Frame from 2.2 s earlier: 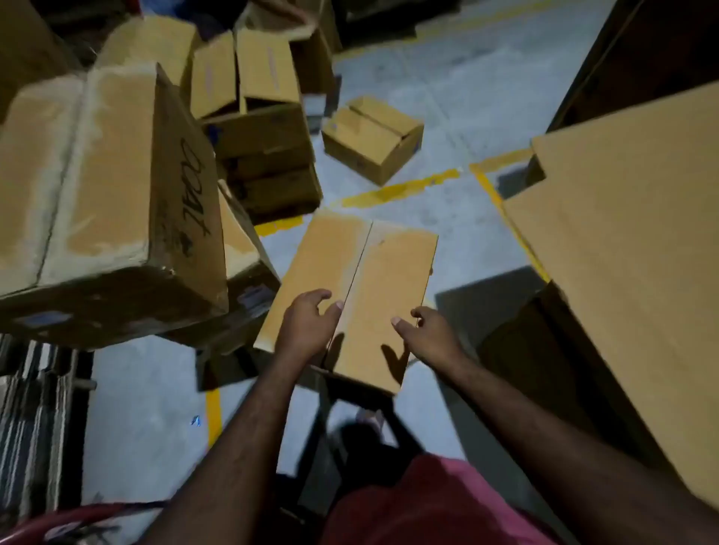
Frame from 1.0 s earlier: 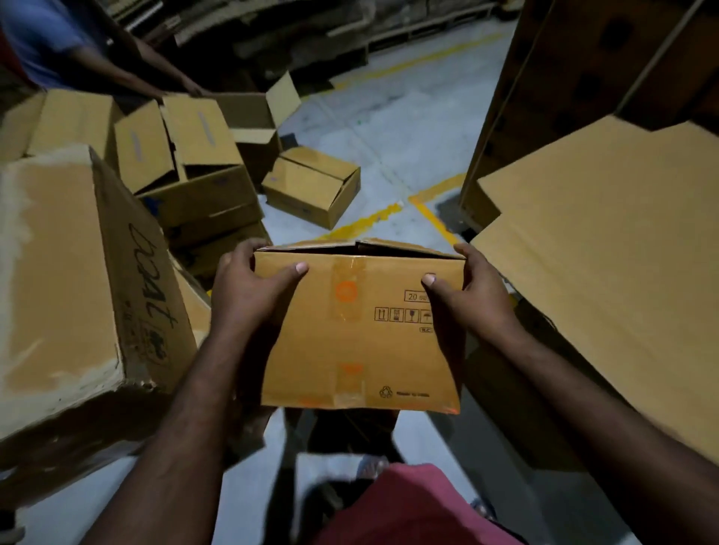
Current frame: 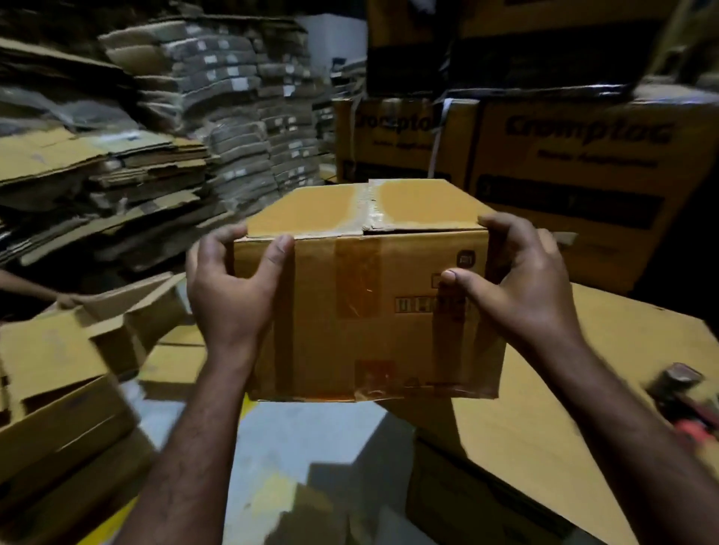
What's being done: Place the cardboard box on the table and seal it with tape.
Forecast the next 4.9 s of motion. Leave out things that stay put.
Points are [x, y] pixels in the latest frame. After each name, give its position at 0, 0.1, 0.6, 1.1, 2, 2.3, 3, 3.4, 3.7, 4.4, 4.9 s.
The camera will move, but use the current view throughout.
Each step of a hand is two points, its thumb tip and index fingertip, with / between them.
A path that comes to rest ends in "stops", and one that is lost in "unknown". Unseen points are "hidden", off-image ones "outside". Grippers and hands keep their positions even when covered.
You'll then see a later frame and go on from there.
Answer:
brown cardboard box with torn seam: [371, 292] [425, 286] [556, 307] [533, 320] [529, 325] [536, 338] [555, 353] stops
red-handled tape dispenser: [688, 405] [688, 405] [688, 405] [688, 405] outside outside [635, 196] [621, 193] [621, 194] [587, 207] [575, 206]
left hand: [282, 239]/[247, 231] [350, 242]/[319, 229] [505, 288]/[488, 269] [595, 321]/[557, 289] [616, 336]/[605, 313] [615, 254]/[610, 262] [595, 198]/[592, 222] [570, 220]/[574, 221] [568, 208]/[576, 209] [575, 218]/[573, 214] [567, 225]/[568, 222]
right hand: [449, 273]/[486, 211] [511, 279]/[553, 222] [660, 336]/[705, 302] [674, 363]/[687, 347] outside outside [617, 261]/[654, 232] [603, 257]/[638, 228] [600, 250]/[632, 226] [571, 251]/[598, 233] [564, 247]/[590, 227]

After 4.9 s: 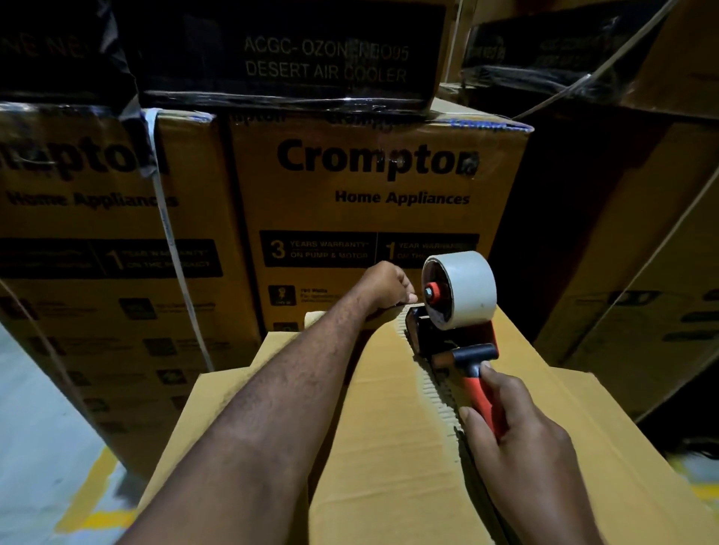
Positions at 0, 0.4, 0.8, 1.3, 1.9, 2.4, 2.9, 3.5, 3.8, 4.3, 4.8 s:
brown cardboard box with torn seam: [444, 449] [444, 449] [444, 449] [444, 449] [444, 449] [444, 449] [456, 480] [495, 505] stops
red-handled tape dispenser: [456, 335] [462, 335] [467, 340] [489, 386] [535, 480] [594, 529] outside outside outside outside outside
left hand: [409, 299]/[410, 298] [413, 293]/[407, 300] [425, 301]/[407, 316] [440, 329]/[433, 313] [444, 324]/[430, 290] [457, 503]/[448, 432] outside/[479, 531] outside/[482, 492] outside/[485, 479] outside/[551, 499] outside/[565, 530]
right hand: [458, 408]/[479, 356] [464, 406]/[483, 360] [474, 406]/[489, 360] [496, 463]/[514, 400] outside/[584, 507] outside outside outside outside outside outside

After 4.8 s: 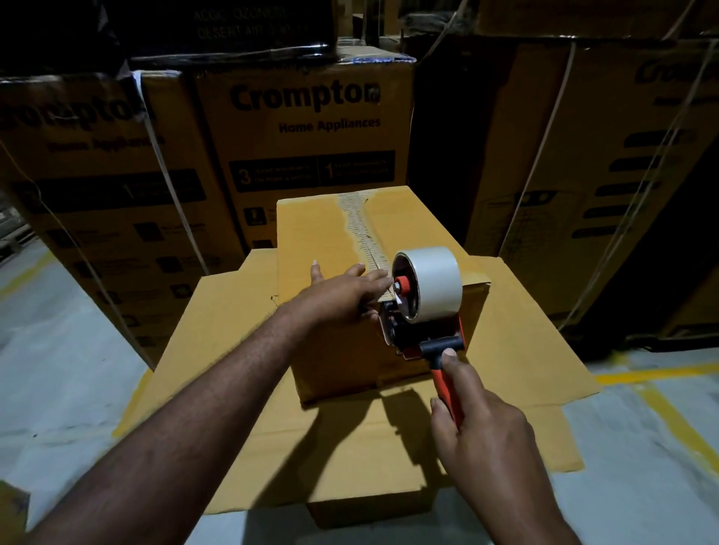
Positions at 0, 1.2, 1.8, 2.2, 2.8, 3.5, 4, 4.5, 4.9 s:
brown cardboard box with torn seam: [376, 290] [376, 290] [376, 290] [376, 290] [364, 288] stops
red-handled tape dispenser: [425, 326] [420, 330] [403, 353] [452, 317] [413, 188] [403, 208] [400, 207] [419, 206] [431, 213]
left hand: [374, 306]/[393, 279] [391, 313]/[389, 279] [381, 327]/[390, 282] [397, 295]/[392, 264] [388, 276]/[391, 274] [362, 211]/[361, 198] [356, 193]/[347, 198] [388, 260]/[385, 236] [387, 308]/[398, 273]
right hand: [429, 391]/[448, 333] [404, 397]/[426, 347] [394, 412]/[411, 367] [465, 379]/[473, 330] [398, 239]/[423, 212] [390, 252]/[408, 228] [388, 250]/[407, 227] [402, 246]/[424, 226] [417, 247]/[436, 229]

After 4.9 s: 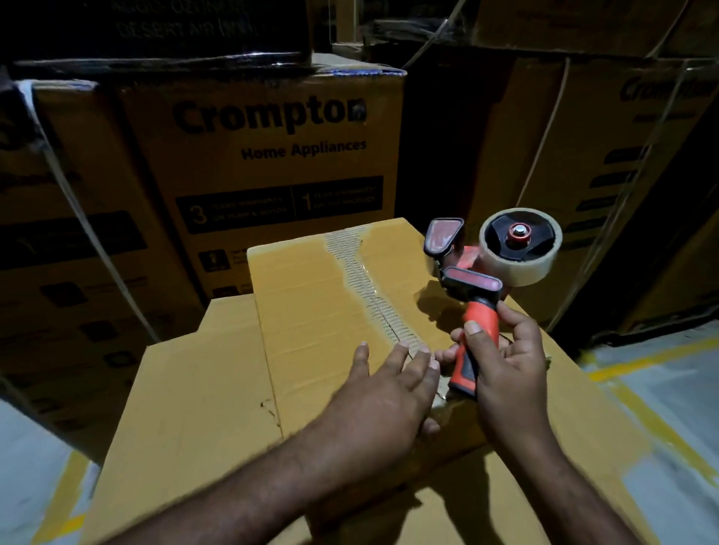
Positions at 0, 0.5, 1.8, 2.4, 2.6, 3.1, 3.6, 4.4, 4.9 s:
brown cardboard box with torn seam: [376, 360] [382, 349] [400, 324] stops
red-handled tape dispenser: [483, 279] [393, 257] [306, 282] [302, 267] [312, 257] [320, 251] [259, 284] [251, 304] [259, 303]
left hand: [437, 414]/[438, 354] [286, 361]/[313, 349] [247, 293]/[250, 300] [249, 294]/[252, 283] [230, 282]/[251, 268] [233, 302]/[244, 290] [216, 278]/[222, 272] [206, 279]/[209, 267] [211, 284]/[216, 281]
right hand: [472, 327]/[491, 299] [402, 320]/[409, 282] [351, 358]/[342, 294] [340, 358]/[342, 285] [352, 350]/[355, 284] [364, 341]/[363, 276] [311, 362]/[298, 297] [289, 377]/[285, 320] [293, 382]/[288, 321]

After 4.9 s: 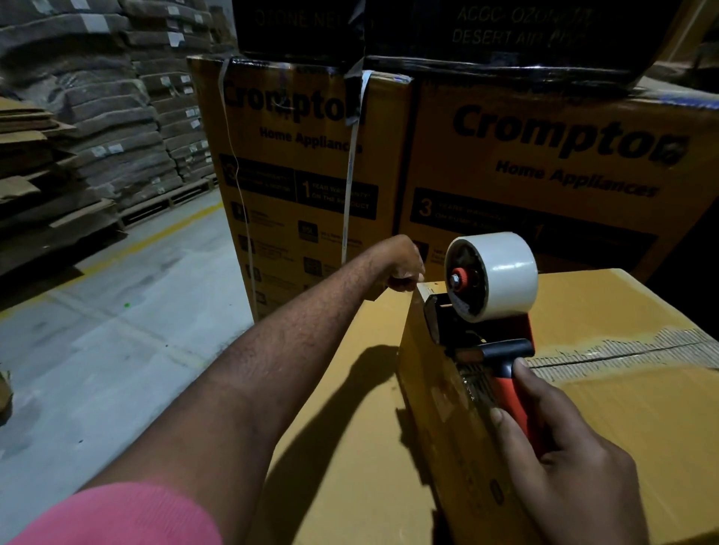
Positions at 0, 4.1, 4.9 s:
brown cardboard box with torn seam: [573, 410] [616, 480] outside
red-handled tape dispenser: [485, 326] outside outside
left hand: [420, 276]/[423, 274] [563, 455]/[568, 389] [598, 497]/[573, 402]
right hand: [487, 423]/[507, 360] outside outside

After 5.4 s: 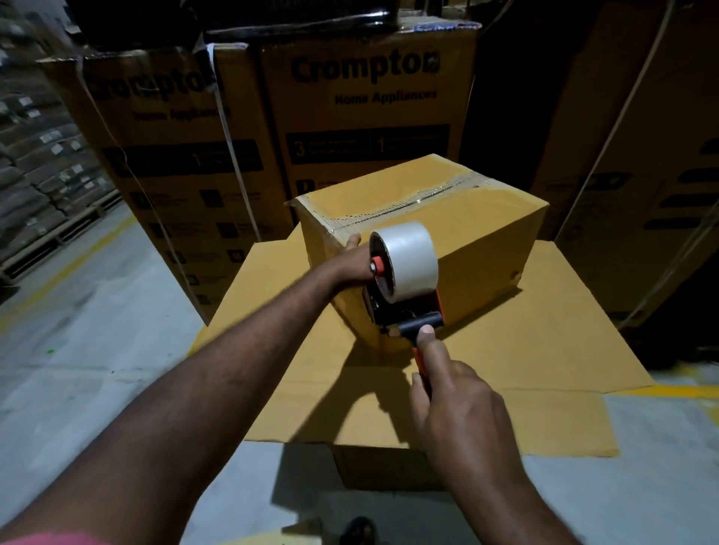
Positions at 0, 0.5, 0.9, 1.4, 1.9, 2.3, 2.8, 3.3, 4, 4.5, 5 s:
brown cardboard box with torn seam: [418, 247] [418, 247] [416, 250] [431, 245] [421, 238] [427, 243] [427, 243] [427, 243] [425, 241] [416, 244] [387, 252]
red-handled tape dispenser: [404, 298] [417, 309] [446, 239] [377, 168] [359, 173] [358, 177] [364, 179] [357, 182] [352, 179] [370, 169] [442, 157]
left hand: [392, 277]/[387, 242] [414, 282]/[413, 240] [401, 287]/[411, 251] [349, 251]/[346, 239] [332, 228]/[321, 220] [334, 213]/[333, 213] [337, 202]/[325, 195] [303, 200]/[298, 185] [320, 194]/[322, 196] [328, 186]/[320, 190] [319, 185]/[311, 179]
right hand: [412, 365]/[429, 313] [423, 375]/[434, 325] [465, 312]/[481, 247] [376, 226]/[395, 190] [357, 221]/[374, 191] [358, 223]/[373, 192] [362, 225]/[377, 192] [358, 226]/[372, 195] [353, 224]/[367, 194] [372, 209]/[387, 182] [435, 201]/[454, 175]

